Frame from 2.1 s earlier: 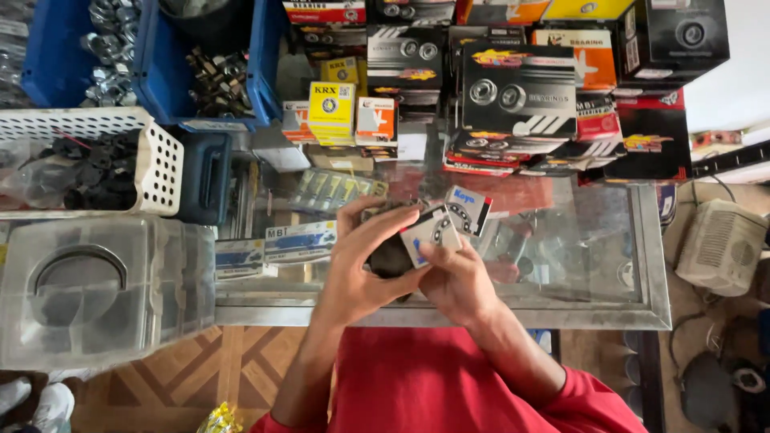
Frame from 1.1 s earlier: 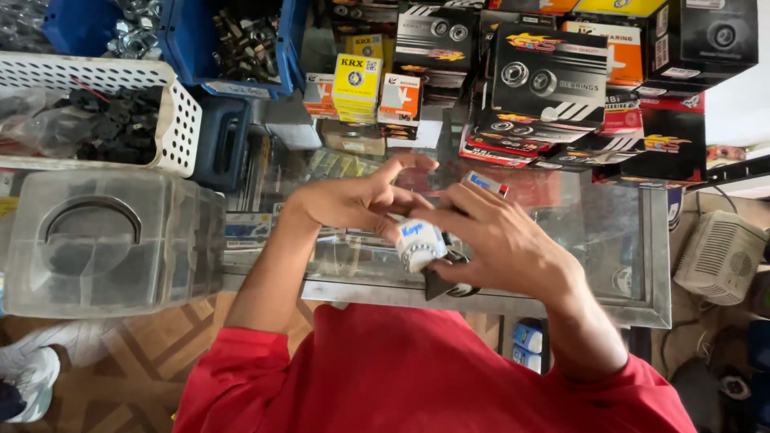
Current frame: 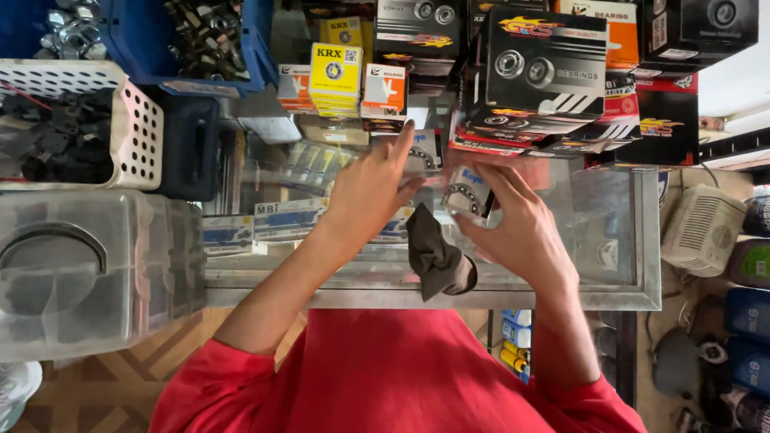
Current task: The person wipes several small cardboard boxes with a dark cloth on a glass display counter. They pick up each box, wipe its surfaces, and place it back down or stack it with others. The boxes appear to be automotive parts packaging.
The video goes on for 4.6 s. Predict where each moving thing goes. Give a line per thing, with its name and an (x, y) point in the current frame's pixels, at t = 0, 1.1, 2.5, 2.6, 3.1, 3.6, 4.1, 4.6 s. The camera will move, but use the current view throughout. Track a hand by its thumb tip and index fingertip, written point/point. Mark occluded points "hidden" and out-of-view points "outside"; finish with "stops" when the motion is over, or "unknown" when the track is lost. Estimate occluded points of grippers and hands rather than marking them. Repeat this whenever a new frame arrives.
dark cloth: (436, 256) (435, 271) (463, 229) (471, 214) (434, 220) (430, 210) (434, 204) (445, 205)
small white Koyo bearing box: (420, 150) (401, 169) stops
small white Koyo bearing box: (469, 192) (469, 209) (415, 241) (421, 253) (412, 251) (395, 222) (412, 235) (419, 230)
left hand: (416, 185)/(409, 127) (455, 234)/(466, 172) (403, 261)/(401, 193) (396, 268)/(407, 197) (392, 265)/(386, 188) (403, 244)/(376, 184) (413, 256)/(384, 221) (430, 268)/(392, 216)
right hand: (459, 219)/(476, 161) (438, 295)/(447, 251) (474, 254)/(467, 225) (485, 241)/(478, 205) (426, 277)/(426, 216) (415, 258)/(437, 217) (446, 233)/(452, 202) (451, 250)/(463, 217)

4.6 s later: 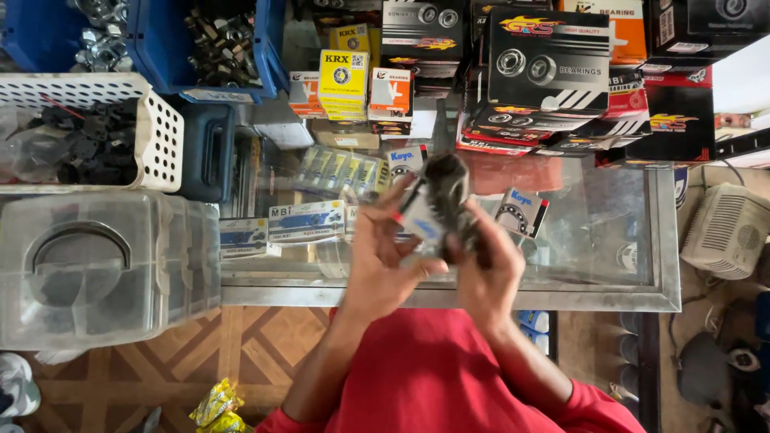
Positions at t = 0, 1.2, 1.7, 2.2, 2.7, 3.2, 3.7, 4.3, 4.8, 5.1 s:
dark cloth: (450, 198) (457, 211) (462, 200) (439, 185) (444, 256) (460, 255) stops
small white Koyo bearing box: (420, 214) (420, 214) (427, 212) (443, 216) (408, 219) (409, 159) stops
left hand: (435, 257)/(396, 206) (439, 245)/(408, 186) (436, 242)/(408, 213) (447, 249)/(413, 189) (412, 247)/(390, 194) (415, 181)/(388, 135) (412, 192)/(379, 128) (402, 190)/(382, 134) (401, 195)/(387, 139) (400, 191)/(387, 140)
right hand: (457, 242)/(468, 209) (454, 257)/(472, 219) (466, 248)/(468, 210) (474, 254)/(456, 231) (460, 254)/(454, 248) (447, 188)/(444, 131) (440, 179)/(421, 134) (439, 181)/(424, 140) (434, 186)/(428, 133) (434, 187)/(429, 139)

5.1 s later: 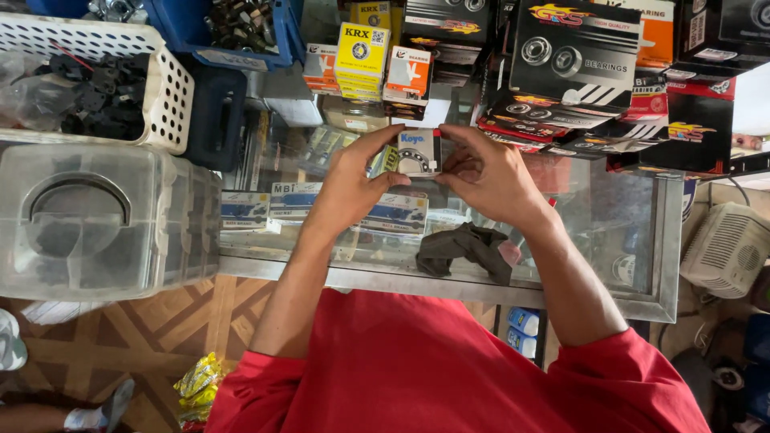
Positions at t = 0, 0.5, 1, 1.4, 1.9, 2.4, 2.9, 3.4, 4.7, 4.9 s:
dark cloth: (464, 250) (464, 250) (464, 250) (464, 250) (464, 250) (471, 239) (452, 220) (430, 235) (471, 215) (461, 208)
small white Koyo bearing box: hidden hidden hidden (515, 216) (421, 210) (412, 220) (421, 226) (410, 233) (419, 227) (412, 221)
left hand: (408, 180)/(399, 127) (409, 181)/(401, 128) (410, 191)/(392, 113) (411, 185)/(391, 117) (404, 206)/(425, 185) (393, 217)/(413, 188) (405, 234)/(423, 202) (403, 241)/(422, 218) (390, 237)/(408, 191) (407, 250)/(397, 180)
right hand: (442, 179)/(441, 130) (442, 180)/(444, 130) (457, 194)/(460, 137) (508, 230)/(518, 186) (427, 244)/(446, 176) (455, 244)/(476, 216) (440, 234)/(443, 209) (436, 248)/(431, 236) (448, 241)/(471, 198) (443, 242)/(465, 203)

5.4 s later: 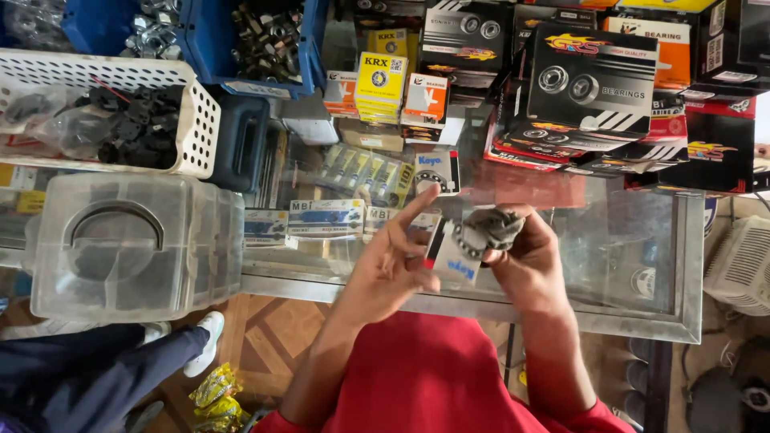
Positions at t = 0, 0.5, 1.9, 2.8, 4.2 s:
dark cloth: (494, 229) (495, 215) (465, 252) (463, 253) (481, 236)
small white Koyo bearing box: (455, 250) (451, 226) (425, 230) (407, 249) (439, 162)
left hand: (438, 286)/(412, 249) (450, 277)/(416, 221) (450, 264)/(420, 198) (420, 278)/(412, 216) (433, 193)/(425, 127)
right hand: (489, 250)/(498, 211) (474, 242)/(490, 208) (472, 267)/(481, 242) (488, 259)/(476, 231) (460, 189)/(460, 140)

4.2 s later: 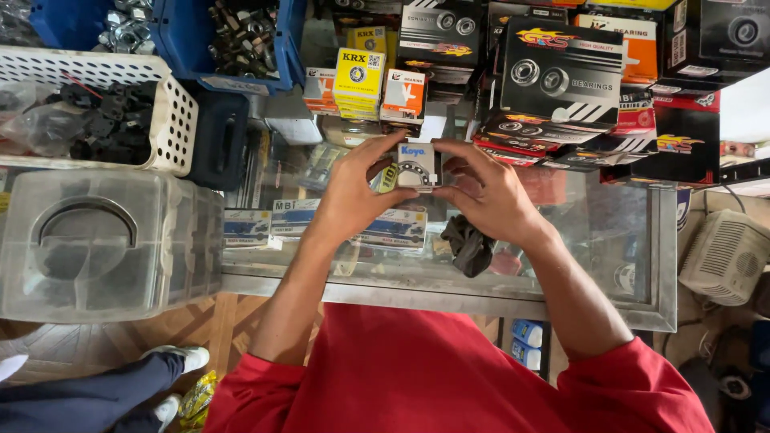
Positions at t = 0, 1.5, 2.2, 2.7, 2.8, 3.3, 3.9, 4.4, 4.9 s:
small white Koyo bearing box: (419, 165) (433, 167) (442, 161) (442, 133) (442, 131) (444, 119) (443, 114) stops
left hand: (414, 196)/(404, 130) (416, 197)/(400, 134) (418, 187)/(413, 159) (419, 161)/(410, 158) (420, 157)/(410, 157) (420, 149)/(414, 144) (415, 141)/(413, 134) (415, 140)/(411, 137) (413, 147)/(410, 140)
right hand: (440, 192)/(439, 143) (449, 195)/(455, 138) (455, 196)/(463, 170) (461, 170)/(458, 166) (461, 167)/(457, 165) (453, 151)/(465, 163) (452, 142)/(462, 154) (449, 144)/(463, 160) (454, 145)/(464, 164)

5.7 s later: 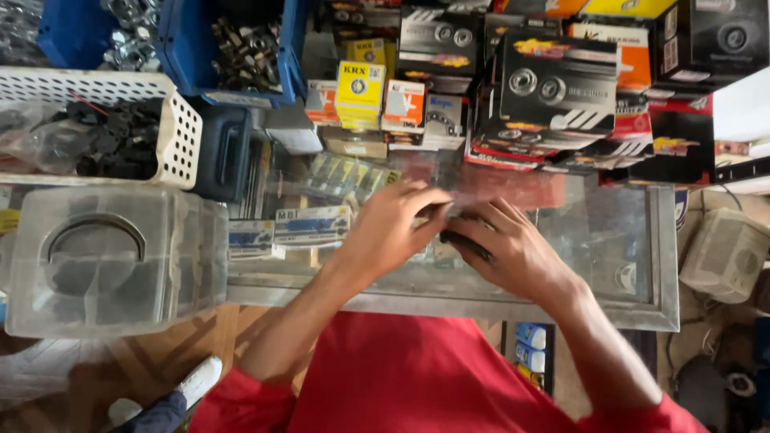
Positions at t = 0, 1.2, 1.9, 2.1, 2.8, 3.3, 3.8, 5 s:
dark cloth: (467, 235) (542, 256) stops
left hand: (445, 212)/(445, 199) (505, 154)/(506, 103) (499, 150)/(503, 109) (498, 149)/(504, 110) (499, 155)/(498, 114) (501, 155)/(501, 114) (498, 155)/(498, 115) (496, 139)/(502, 99)
right hand: (456, 251)/(450, 225) (611, 155)/(625, 39) (599, 159)/(596, 44) (603, 162)/(597, 48) (599, 162)/(585, 50) (604, 162)/(588, 50) (608, 160)/(586, 51) (576, 164)/(608, 45)

